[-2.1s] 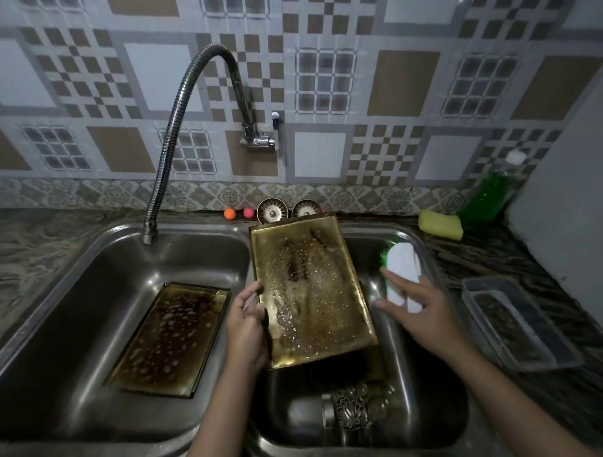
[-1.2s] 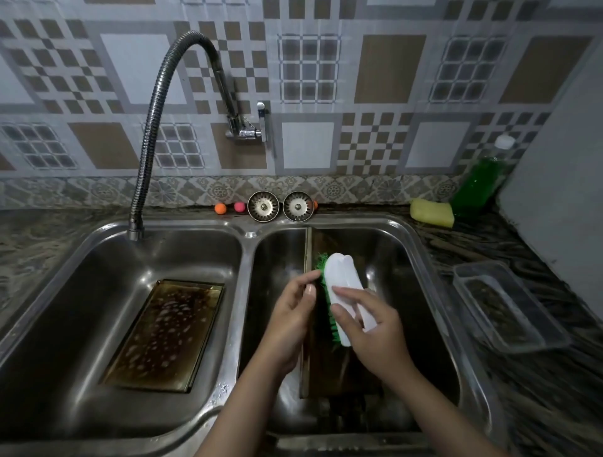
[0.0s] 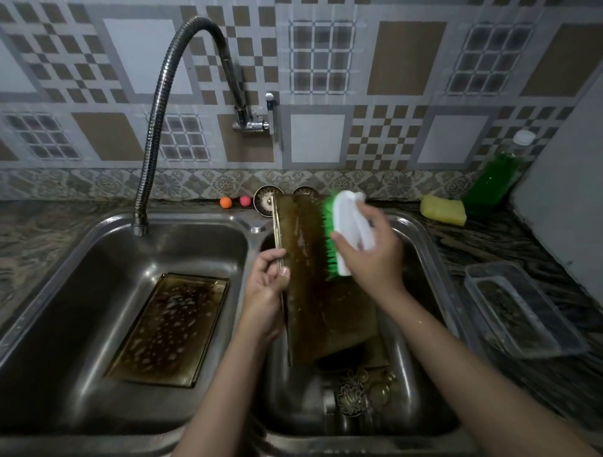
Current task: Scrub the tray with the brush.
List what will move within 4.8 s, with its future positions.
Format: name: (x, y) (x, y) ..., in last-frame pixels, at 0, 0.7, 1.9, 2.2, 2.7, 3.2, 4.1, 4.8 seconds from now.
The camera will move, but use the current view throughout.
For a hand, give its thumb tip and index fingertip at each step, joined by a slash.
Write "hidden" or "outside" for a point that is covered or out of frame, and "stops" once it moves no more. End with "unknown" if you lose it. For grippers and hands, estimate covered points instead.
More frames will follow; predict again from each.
white scrub brush with green bristles: (347, 233) (312, 315) (369, 223) (329, 251) (343, 293) (367, 292) (517, 284) (440, 278)
stained golden rectangular tray: (322, 281) (295, 262) (313, 293) (268, 293) (168, 330) stops
stained golden rectangular tray: (363, 356) (363, 356) (363, 356) (363, 356) (363, 356) (363, 356) (356, 271) (382, 271)
left hand: (295, 271)/(286, 253) (269, 257)/(259, 239) (266, 290)/(279, 281) (216, 304)/(225, 288) (122, 320)/(139, 310) (282, 277)/(288, 272) (321, 281)/(327, 261) (324, 272)/(326, 253)
right hand: (333, 236)/(353, 205) (301, 328)/(313, 291) (348, 232)/(350, 207) (324, 235)/(328, 216) (339, 283)/(343, 266) (362, 284)/(373, 270) (500, 285)/(518, 251) (434, 283)/(454, 252)

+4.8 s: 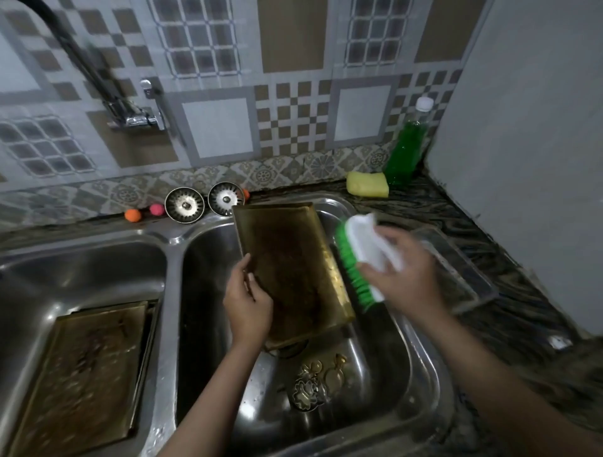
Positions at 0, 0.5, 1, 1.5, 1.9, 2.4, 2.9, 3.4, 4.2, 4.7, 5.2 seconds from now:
white scrub brush with green bristles: (363, 259) (249, 273) (279, 227) (228, 282) (238, 302) (300, 243) (298, 274) (314, 245) (308, 256) (296, 308) (294, 231)
stained golden rectangular tray: (290, 273) (192, 285) (215, 315) (187, 268) (164, 274) (212, 295) (238, 297) (284, 332) (217, 281) (209, 291) (252, 300)
left hand: (250, 276)/(249, 254) (195, 278)/(194, 254) (219, 278)/(221, 256) (210, 282)/(194, 252) (196, 289)/(187, 260) (201, 299)/(195, 274) (274, 272)/(296, 271) (263, 316)/(262, 291) (199, 281)/(187, 263) (193, 288)/(183, 265) (267, 309)/(263, 277)
right hand: (358, 265)/(372, 229) (242, 289)/(247, 249) (267, 231)/(282, 201) (219, 299)/(229, 260) (235, 303)/(239, 257) (287, 277)/(282, 255) (280, 305)/(271, 294) (301, 241)/(323, 210) (295, 254)/(317, 220) (282, 314)/(299, 267) (250, 255)/(250, 230)

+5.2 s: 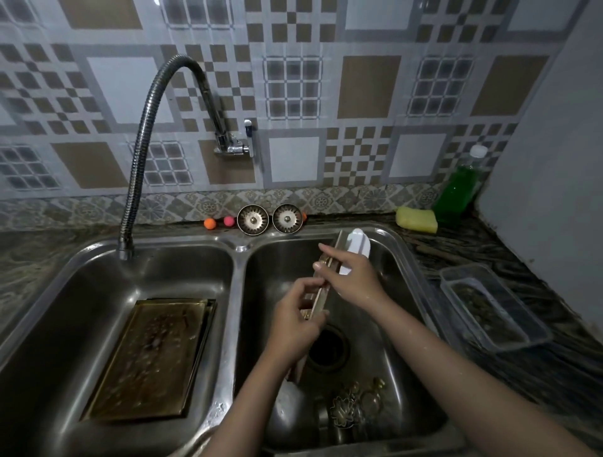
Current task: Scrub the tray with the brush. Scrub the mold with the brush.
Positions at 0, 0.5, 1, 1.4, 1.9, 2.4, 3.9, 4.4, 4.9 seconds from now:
white scrub brush with green bristles: (355, 249) (363, 252) (325, 302) (343, 319) (365, 332) (409, 320) (367, 312) (382, 311) (361, 332)
stained golden rectangular tray: (318, 300) (301, 308) (160, 346) (157, 357) (167, 352) stops
small round metal mold: (322, 416) (322, 416) (322, 416) (322, 416) (322, 416) (323, 400) (344, 332) (344, 333) (323, 311)
left hand: (327, 312)/(327, 283) (256, 310)/(268, 301) (101, 357)/(121, 337) (115, 355)/(128, 342) (327, 386)/(321, 350) (335, 397)/(328, 358) (340, 323)/(351, 317) (350, 328)/(349, 315) (340, 319)/(316, 293)
right hand: (315, 265)/(317, 244) (340, 260)/(341, 235) (319, 294)/(318, 271) (338, 311)/(348, 280) (359, 326)/(370, 298) (407, 315)/(417, 287) (360, 310)/(372, 276) (374, 309)/(389, 278) (358, 331)/(367, 296)

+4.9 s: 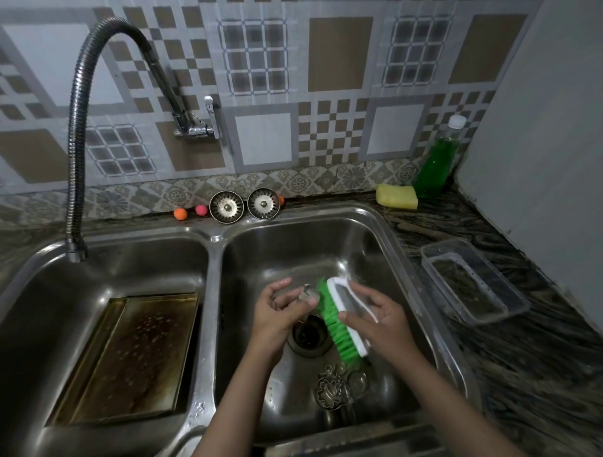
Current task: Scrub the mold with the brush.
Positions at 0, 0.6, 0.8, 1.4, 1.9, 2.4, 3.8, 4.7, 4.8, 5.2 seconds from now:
white scrub brush with green bristles: (343, 318) (339, 319) (343, 311) (318, 320) (319, 317) (338, 342) (385, 338) (471, 275) (468, 278) (444, 264)
small round metal mold: (303, 300) (304, 303) (303, 302) (300, 317) (298, 328) (173, 353) hidden hidden hidden hidden
small shaped metal mold: hidden hidden hidden hidden hidden hidden (337, 383) (357, 313) (350, 311) (349, 309)
left hand: (320, 307)/(295, 281) (316, 313)/(299, 288) (307, 303)/(303, 289) (307, 304)/(317, 302) (297, 311)/(308, 305) (171, 338)/(184, 334) (321, 404)/(342, 364) (369, 334)/(360, 292) (363, 332)/(354, 295) (358, 313)/(350, 285)
right hand: (339, 317)/(347, 281) (336, 319)/(341, 285) (341, 311)/(350, 278) (316, 321)/(324, 281) (312, 320)/(321, 282) (331, 345)/(337, 307) (380, 338)/(390, 304) (462, 276)/(470, 249) (457, 280)/(464, 253) (439, 263)/(454, 228)

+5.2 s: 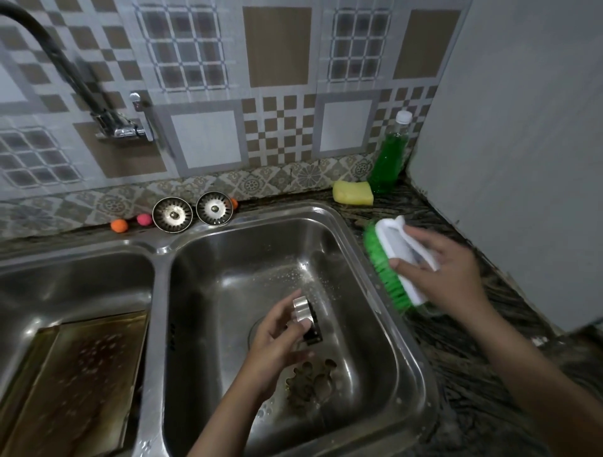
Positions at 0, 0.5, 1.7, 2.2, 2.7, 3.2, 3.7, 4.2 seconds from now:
white scrub brush with green bristles: (396, 263) (316, 323) (305, 335) (303, 322) (312, 318) (317, 363) (334, 353) (355, 341)
small shaped metal mold: (304, 318) (287, 339) (268, 331) (274, 337) (164, 351) (140, 411) hidden hidden
small fluted metal mold: hidden hidden hidden hidden hidden hidden (283, 397) (305, 382)
left hand: (314, 322)/(305, 292) (289, 329)/(296, 314) (276, 329)/(266, 305) (269, 325)/(272, 310) (160, 344)/(170, 317) (139, 386)/(135, 381) (209, 331)/(205, 311) (296, 400)/(309, 363)
right hand: (391, 263)/(403, 226) (309, 321)/(323, 289) (302, 328)/(315, 304) (300, 320)/(312, 291) (306, 318)/(320, 283) (311, 367)/(318, 331) (330, 351)/(340, 318) (349, 343)/(362, 311)

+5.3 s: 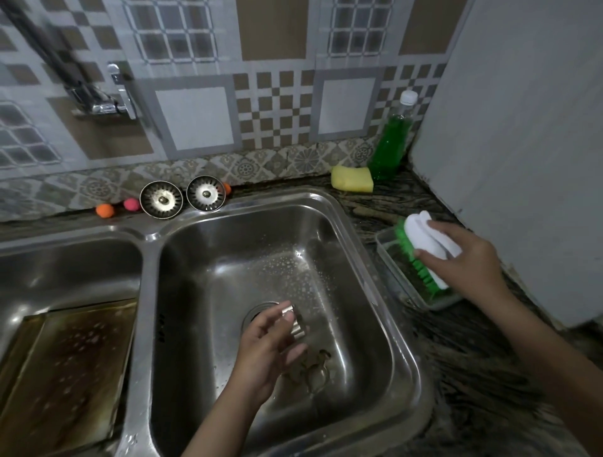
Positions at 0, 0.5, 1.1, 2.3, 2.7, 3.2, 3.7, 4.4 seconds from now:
white scrub brush with green bristles: (425, 251) (313, 321) (313, 310) (272, 344) (294, 334) (287, 369) (337, 329) (420, 261)
small fluted metal mold: (292, 322) (290, 339) (275, 348) hidden (180, 353) (119, 405) hidden hidden
left hand: (294, 318)/(294, 305) (286, 330)/(294, 315) (288, 354)/(284, 329) (264, 334)/(269, 316) (176, 349)/(186, 321) (118, 428)/(129, 390) (263, 349)/(263, 319) (315, 360)/(306, 339)
right hand: (416, 254)/(426, 225) (306, 321)/(318, 287) (305, 311)/(317, 277) (270, 341)/(283, 304) (288, 338)/(298, 301) (277, 377)/(284, 337) (330, 331)/(339, 297) (412, 260)/(430, 229)

